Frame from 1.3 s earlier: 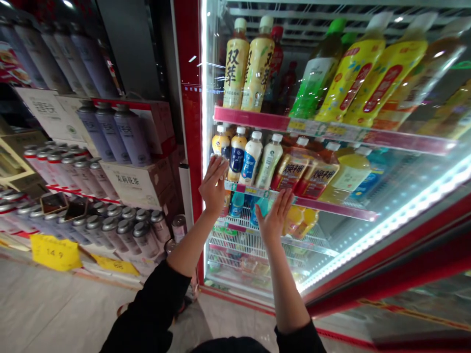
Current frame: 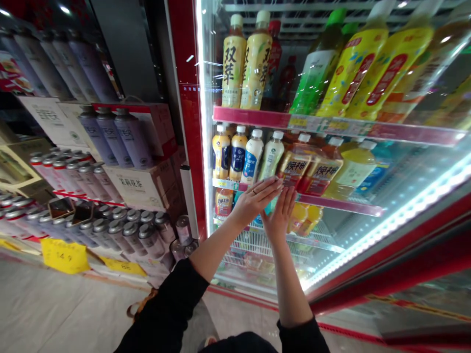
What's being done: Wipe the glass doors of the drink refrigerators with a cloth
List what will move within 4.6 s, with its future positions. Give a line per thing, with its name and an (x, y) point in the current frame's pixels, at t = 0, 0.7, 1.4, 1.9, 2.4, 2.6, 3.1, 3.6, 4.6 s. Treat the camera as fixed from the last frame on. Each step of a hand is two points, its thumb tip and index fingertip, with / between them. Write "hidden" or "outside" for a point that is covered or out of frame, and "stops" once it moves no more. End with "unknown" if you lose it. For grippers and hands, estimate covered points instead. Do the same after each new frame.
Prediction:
small grey-white cloth: (271, 185) (243, 187) (207, 184) (214, 174) (206, 168) (193, 166) (186, 160) (180, 164) (177, 163)
left hand: (267, 197)/(287, 191) (237, 193)/(238, 176) (196, 185)/(179, 166) (197, 186)/(179, 168) (195, 190)/(180, 170) (191, 190)/(178, 170) (192, 191)/(180, 170) (192, 193)/(183, 172) (193, 196)/(196, 178)
right hand: (259, 203)/(284, 189) (247, 196)/(252, 179) (213, 188)/(204, 179) (217, 181)/(212, 170) (212, 174)/(203, 163) (200, 173)/(190, 163) (197, 161)/(182, 153) (187, 157)/(174, 160) (185, 172)/(174, 165)

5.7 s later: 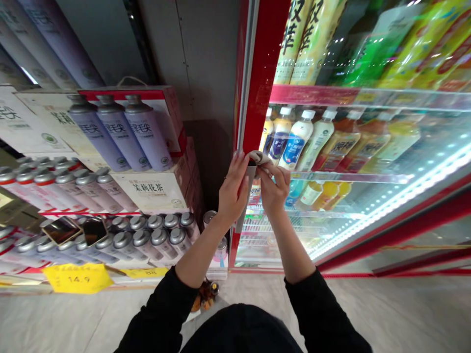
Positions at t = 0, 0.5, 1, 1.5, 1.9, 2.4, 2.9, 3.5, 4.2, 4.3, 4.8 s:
small grey-white cloth: (258, 161) (262, 162) (272, 173) (273, 175) (270, 167) (276, 167) (287, 166) (296, 168) (303, 181) (318, 175) (321, 178)
left hand: (247, 180)/(247, 155) (255, 178)/(247, 155) (255, 177)/(243, 158) (263, 187)/(270, 170) (258, 186)/(266, 170) (260, 185)/(265, 172) (264, 185)/(272, 171) (269, 188)/(280, 170) (290, 187)/(310, 168) (297, 188)/(314, 169) (293, 187)/(305, 167)
right hand: (263, 172)/(254, 166) (261, 179)/(253, 169) (266, 185)/(260, 175) (274, 187)/(268, 181) (268, 186)/(261, 176) (272, 184)/(266, 175) (281, 183)/(277, 171) (291, 182)/(285, 173) (307, 192)/(296, 183) (318, 190)/(307, 181) (324, 193)/(317, 182)

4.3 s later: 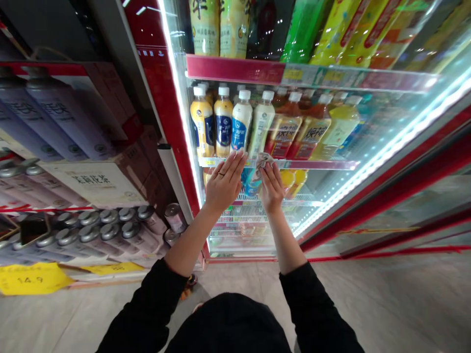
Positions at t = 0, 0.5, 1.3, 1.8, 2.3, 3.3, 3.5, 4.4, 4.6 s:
small grey-white cloth: (264, 163) (269, 166) (291, 156) (314, 158) (311, 166) (331, 169) (349, 160) (340, 174) (365, 165)
left hand: (236, 176)/(247, 155) (238, 175)/(247, 154) (263, 177)/(273, 155) (277, 178)/(290, 158) (274, 178)/(286, 157) (319, 174)/(328, 154) (318, 174)/(323, 154) (335, 181)/(349, 163) (339, 183)/(357, 165)
right hand: (263, 178)/(255, 169) (272, 181)/(264, 170) (289, 174)/(289, 160) (312, 176)/(310, 162) (314, 181)/(306, 169) (331, 183)/(327, 172) (343, 176)/(345, 163) (342, 189)/(338, 177) (359, 179)/(361, 164)

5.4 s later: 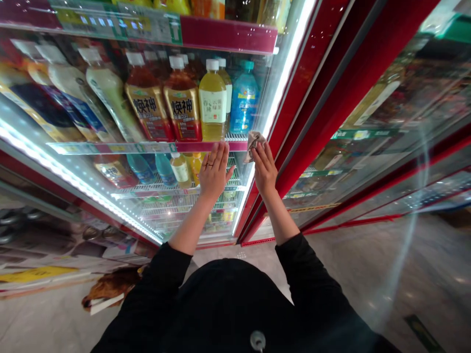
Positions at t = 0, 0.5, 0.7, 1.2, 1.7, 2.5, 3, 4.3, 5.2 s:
small grey-white cloth: (255, 143) (260, 144) (262, 158) (251, 163) (238, 167) (232, 154) (245, 166) (225, 152) (225, 161)
left hand: (232, 166)/(226, 145) (233, 168)/(226, 143) (234, 168)/(226, 143) (227, 171)/(225, 147) (218, 178)/(214, 156) (216, 179)/(214, 158) (217, 179)/(213, 158) (194, 174)/(179, 154) (179, 178)/(165, 158)
right hand: (256, 161)/(249, 148) (260, 162)/(255, 147) (261, 171)/(258, 156) (252, 174)/(245, 161) (242, 179)/(233, 167) (232, 171)/(231, 151) (247, 178)/(247, 161) (232, 166)/(225, 148) (229, 173)/(224, 156)

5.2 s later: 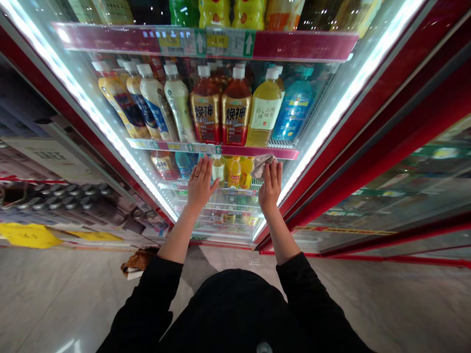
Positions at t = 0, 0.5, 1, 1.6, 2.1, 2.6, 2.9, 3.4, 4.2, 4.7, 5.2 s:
small grey-white cloth: (265, 166) (254, 173) (235, 167) (232, 169) (216, 164) (209, 159) (211, 164) (196, 164) (174, 154) (158, 158) (149, 158)
left hand: (219, 177)/(211, 157) (218, 174)/(207, 155) (215, 176)/(211, 157) (198, 182)/(192, 160) (186, 176)/(183, 157) (179, 180)/(177, 160) (155, 173)/(153, 154) (152, 172)/(152, 155) (129, 175)/(123, 158) (127, 181)/(124, 166) (131, 181)/(141, 167)
right hand: (268, 179)/(265, 161) (258, 186)/(255, 168) (228, 182)/(233, 166) (231, 182)/(227, 167) (214, 183)/(210, 168) (202, 176)/(199, 162) (207, 174)/(211, 156) (196, 175)/(193, 157) (173, 168)/(171, 150) (161, 172)/(155, 157) (152, 172)/(148, 159)

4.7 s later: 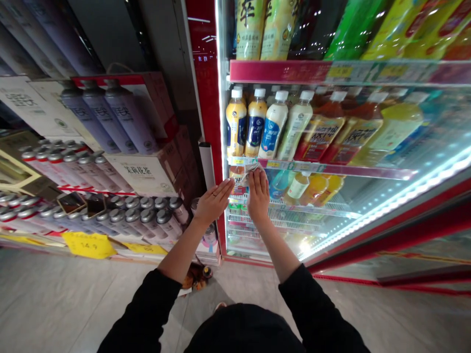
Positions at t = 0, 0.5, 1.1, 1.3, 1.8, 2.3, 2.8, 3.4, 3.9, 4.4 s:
small grey-white cloth: (250, 175) (244, 174) (255, 176) (247, 178) (272, 179) (278, 183) (265, 180) (245, 170) (267, 177) (292, 177)
left hand: (225, 197)/(234, 183) (228, 197)/(236, 183) (228, 196)/(235, 180) (229, 195)/(234, 179) (246, 199)/(255, 184) (245, 199)/(252, 184) (225, 193)/(232, 175) (224, 195)/(231, 180) (230, 197)/(238, 183) (258, 192)/(270, 175)
right hand: (253, 189)/(247, 173) (249, 188)/(240, 176) (262, 190)/(254, 174) (253, 193)/(243, 182) (271, 192)/(269, 176) (276, 194)/(276, 177) (265, 191)/(262, 175) (251, 186)/(242, 172) (266, 189)/(262, 174) (291, 191)/(289, 175)

